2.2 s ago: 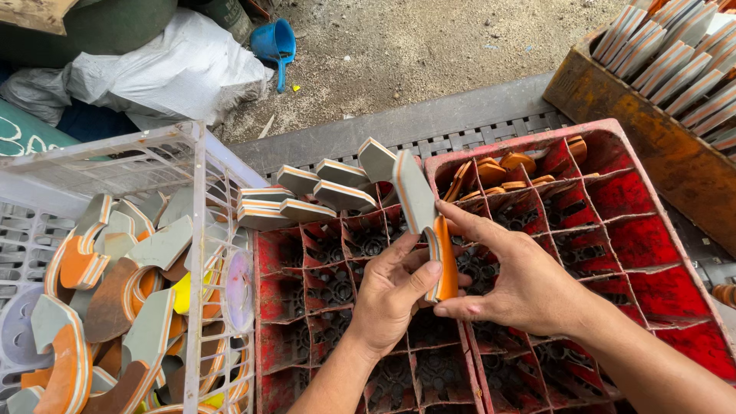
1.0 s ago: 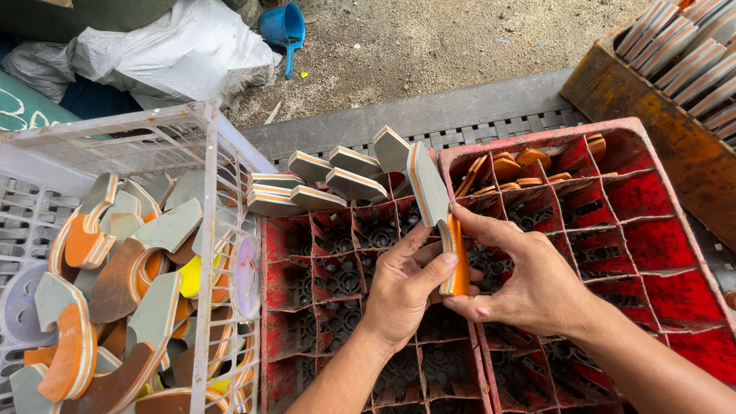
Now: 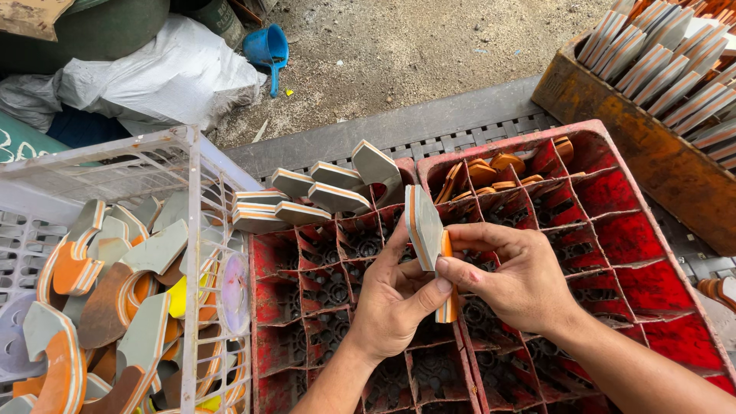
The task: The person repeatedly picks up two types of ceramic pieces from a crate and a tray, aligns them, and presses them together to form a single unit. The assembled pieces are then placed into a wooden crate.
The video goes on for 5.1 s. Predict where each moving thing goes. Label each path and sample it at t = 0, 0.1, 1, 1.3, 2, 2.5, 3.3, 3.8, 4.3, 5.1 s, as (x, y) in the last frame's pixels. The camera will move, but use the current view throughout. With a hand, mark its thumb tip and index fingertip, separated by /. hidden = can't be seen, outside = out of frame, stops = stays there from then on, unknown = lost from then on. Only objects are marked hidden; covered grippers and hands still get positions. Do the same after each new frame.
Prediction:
layered gray knife-shaped piece with orange handle: (430, 247) (430, 247) (463, 236) (462, 225) (455, 230) (461, 212) (451, 242) (452, 249) (457, 265) outside
left hand: (445, 283)/(418, 211) (444, 282)/(417, 209) (451, 285)/(462, 274) (476, 317)/(453, 262) (466, 315)/(451, 282) (450, 278)/(434, 264) (450, 280)/(459, 270) (458, 284)/(468, 275) (464, 308)/(477, 303) (581, 156)/(573, 153)
right hand: (445, 266)/(444, 237) (443, 264)/(445, 236) (480, 257)/(478, 232) (470, 252)/(479, 231) (464, 261)/(479, 253) (475, 232)/(467, 216) (462, 263)/(441, 222) (453, 265)/(438, 238) (474, 271)/(461, 268) outside/(734, 139)

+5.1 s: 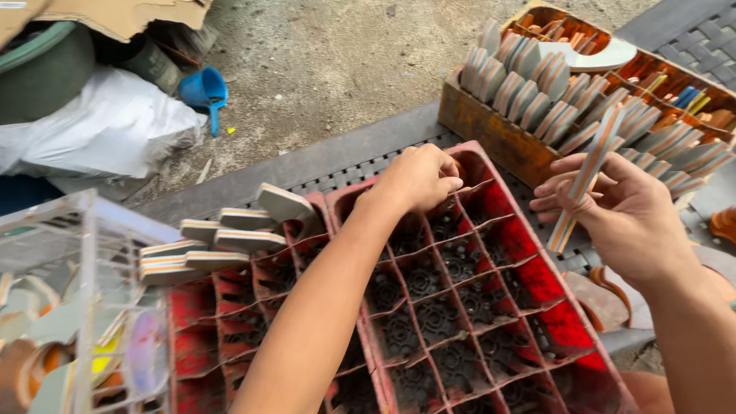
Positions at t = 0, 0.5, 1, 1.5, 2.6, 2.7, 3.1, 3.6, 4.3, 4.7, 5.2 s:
layered gray knife-shaped piece with orange handle: (587, 178) (595, 181) (543, 183) (445, 232) (375, 252) (376, 254) (374, 257) (374, 259) (367, 261) (368, 259) (387, 253)
curved orange handle piece: hidden hidden (467, 176) (401, 251) (342, 287) (341, 286) (346, 288) (347, 291) (350, 292) (354, 290) (362, 295)
left hand: (458, 184)/(455, 180) (456, 199)/(456, 192) (461, 152)/(448, 149) (383, 272)/(376, 243) (351, 315)/(339, 280) (350, 315)/(336, 279) (352, 319)/(342, 278) (354, 319)/(343, 280) (356, 311)/(360, 283) (358, 310)/(366, 286) (360, 307)/(369, 295)
right hand: (560, 181)/(553, 164) (568, 187)/(563, 173) (530, 197)/(536, 174) (396, 255)/(395, 236) (366, 265)/(360, 255) (365, 266)/(363, 263) (366, 274)/(363, 262) (362, 278)/(359, 264) (354, 279)/(352, 268) (359, 277)/(360, 261) (373, 282)/(363, 246)

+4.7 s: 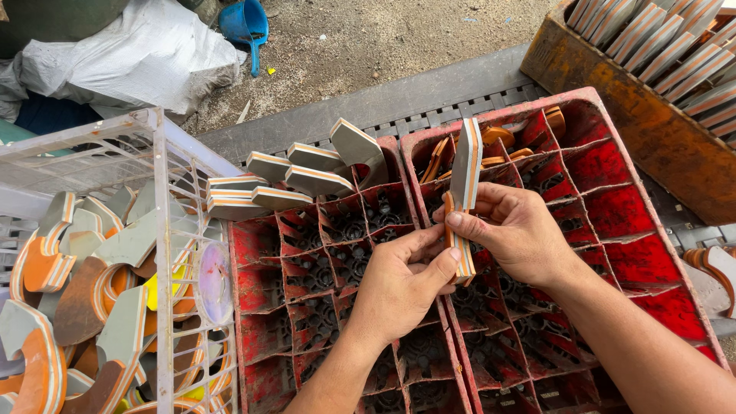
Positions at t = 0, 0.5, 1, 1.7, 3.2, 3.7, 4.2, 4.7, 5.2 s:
layered gray knife-shaped piece with orange handle: (463, 199) (499, 191) (506, 196) (461, 192) (495, 206) (482, 211) (466, 206) (460, 207) (525, 223)
curved orange handle piece: (450, 230) (469, 234) (462, 235) (453, 237) hidden (454, 235) (449, 230) (450, 231) (497, 273)
left hand: (456, 251)/(455, 229) (460, 248)/(463, 238) (481, 300)/(495, 248) (483, 275)/(464, 235) (461, 253)/(475, 240) (468, 253)/(465, 233) (463, 252)/(463, 247) (466, 252)/(468, 254) (483, 267)/(512, 279)
right hand: (453, 217)/(447, 203) (489, 219)/(465, 183) (508, 222)/(475, 207) (470, 214)/(479, 206) (507, 222)/(470, 204) (459, 228)/(446, 210) (449, 225)/(445, 213) (452, 226)/(445, 210) (584, 187)/(500, 230)

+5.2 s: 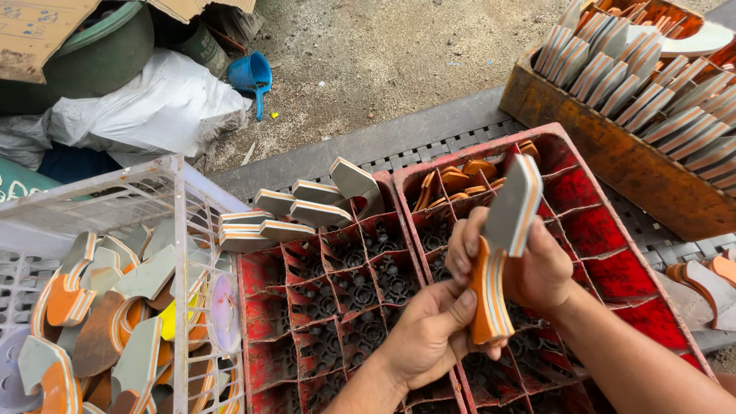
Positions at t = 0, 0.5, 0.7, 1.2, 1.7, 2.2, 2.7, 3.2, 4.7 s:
layered gray knife-shaped piece with orange handle: (501, 247) (454, 281) (445, 278) (441, 280) (441, 275) (446, 284) (433, 237) (444, 259) (11, 363)
curved orange handle piece: (480, 293) (448, 331) (440, 327) (430, 332) (434, 324) (443, 334) (408, 291) (425, 311) outside
left hand: (469, 289)/(496, 299) (450, 284)/(475, 308) (450, 285)/(465, 301) (454, 287)/(456, 327) (441, 280)/(462, 308) (453, 282)/(471, 312) (384, 240)/(438, 283) (423, 322)/(423, 304) (348, 266)/(340, 265)
right hand: (543, 214)/(478, 254) (494, 224)/(451, 279) (466, 220)/(443, 275) (483, 215)/(439, 279) (488, 212)/(438, 270) (484, 224)/(441, 282) (484, 198)/(460, 214) (437, 292)/(418, 274) (345, 185)/(349, 168)

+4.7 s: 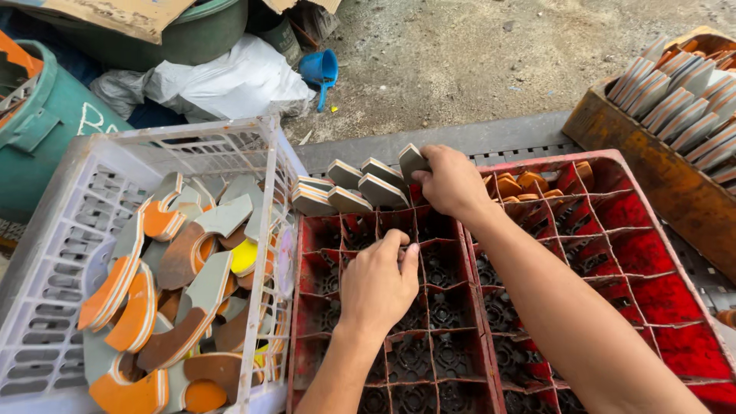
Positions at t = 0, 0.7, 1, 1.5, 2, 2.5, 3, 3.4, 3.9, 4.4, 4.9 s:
layered gray knife-shaped piece: (415, 167) (460, 265) (455, 257) (463, 257) (439, 246) (428, 246) (434, 222) (436, 215) (433, 222) stops
curved orange-brown handle piece: (584, 173) (584, 173) (590, 171) (590, 168) (583, 189) (499, 231) (420, 270) (415, 254) (419, 241) (418, 244) (422, 251)
left hand: (416, 242)/(407, 241) (458, 281)/(469, 272) (459, 268)/(466, 262) (463, 268)/(469, 264) (445, 258)/(456, 267) (431, 256)/(438, 258) (416, 262)/(414, 257) (417, 252)/(411, 242) (422, 250)/(418, 239) (425, 253)/(421, 241) (424, 257)/(420, 240)
right hand: (414, 171)/(420, 157) (465, 240)/(442, 221) (594, 163)/(590, 152) (598, 177)/(600, 168) (605, 149)/(597, 151) (432, 282)/(441, 249) (441, 242)/(421, 236) (429, 233)/(416, 220) (430, 241)/(422, 234) (427, 244)/(419, 239) (426, 240)/(420, 228)

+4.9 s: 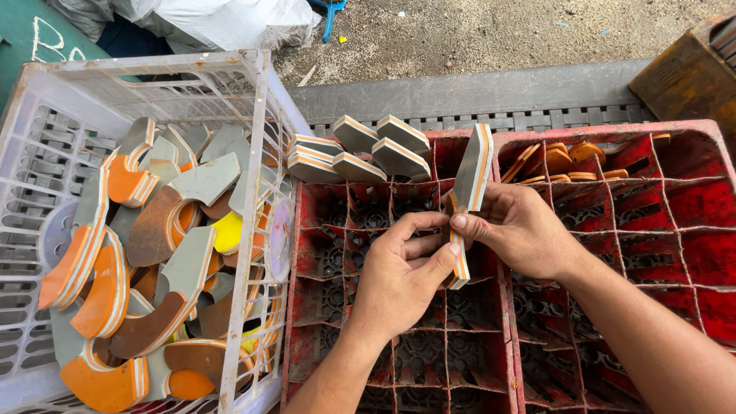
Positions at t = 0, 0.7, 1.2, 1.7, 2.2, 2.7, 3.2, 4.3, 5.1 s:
layered gray knife-shaped piece: (468, 204) (469, 201) (471, 197) (475, 197) (473, 198) (459, 189) (459, 191) (470, 181) (455, 194)
curved orange-brown handle piece: (451, 236) (451, 236) (451, 232) (452, 230) (452, 230) (439, 224) (443, 223) hidden hidden
left hand: (455, 245)/(450, 221) (461, 251)/(452, 217) (460, 258)/(450, 217) (461, 259)/(453, 218) (462, 258)/(455, 220) (440, 248)/(434, 225) (445, 253)/(436, 234) (476, 259)/(449, 224) (469, 267)/(453, 227)
right hand: (456, 222)/(448, 204) (454, 220)/(449, 206) (456, 219)/(451, 203) (458, 221)/(453, 203) (457, 221)/(454, 205) (466, 207)/(462, 188) (468, 202)/(463, 191) (476, 198)/(449, 198) (463, 231)/(435, 214)

